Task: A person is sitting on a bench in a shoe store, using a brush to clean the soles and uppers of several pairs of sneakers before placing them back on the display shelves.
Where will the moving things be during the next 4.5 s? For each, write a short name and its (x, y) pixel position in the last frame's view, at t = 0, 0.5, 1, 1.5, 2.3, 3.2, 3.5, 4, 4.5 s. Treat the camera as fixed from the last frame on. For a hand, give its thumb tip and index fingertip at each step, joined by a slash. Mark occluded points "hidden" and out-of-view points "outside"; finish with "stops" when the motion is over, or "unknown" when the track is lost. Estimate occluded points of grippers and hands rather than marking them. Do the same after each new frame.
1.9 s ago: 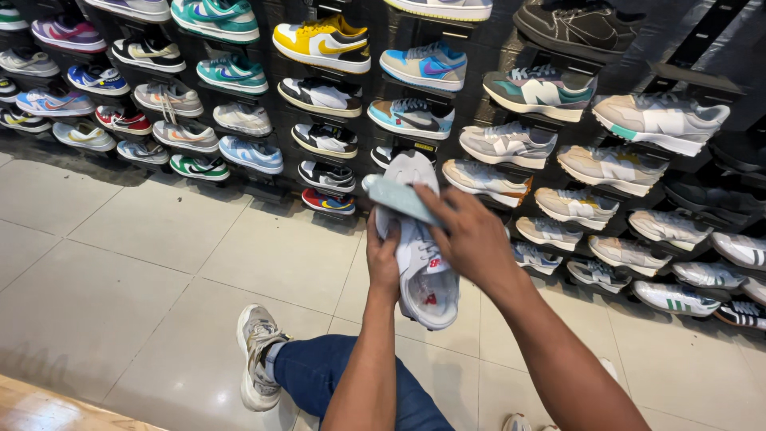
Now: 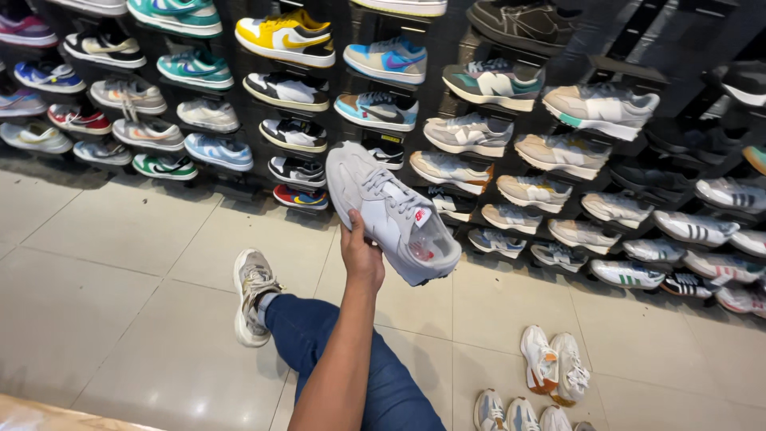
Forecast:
light gray and white New Balance sneaker: (390, 215) (380, 214) (443, 182) (562, 155) (602, 96) (618, 66) (621, 63) (632, 55) (633, 53)
left hand: (352, 203)/(351, 195) (337, 212)/(347, 202) (407, 196)/(416, 187) (483, 156)/(484, 156) (552, 86)/(514, 81) (588, 53)/(545, 50) (593, 52)/(548, 48) (605, 51)/(558, 46) (602, 45)/(559, 38)

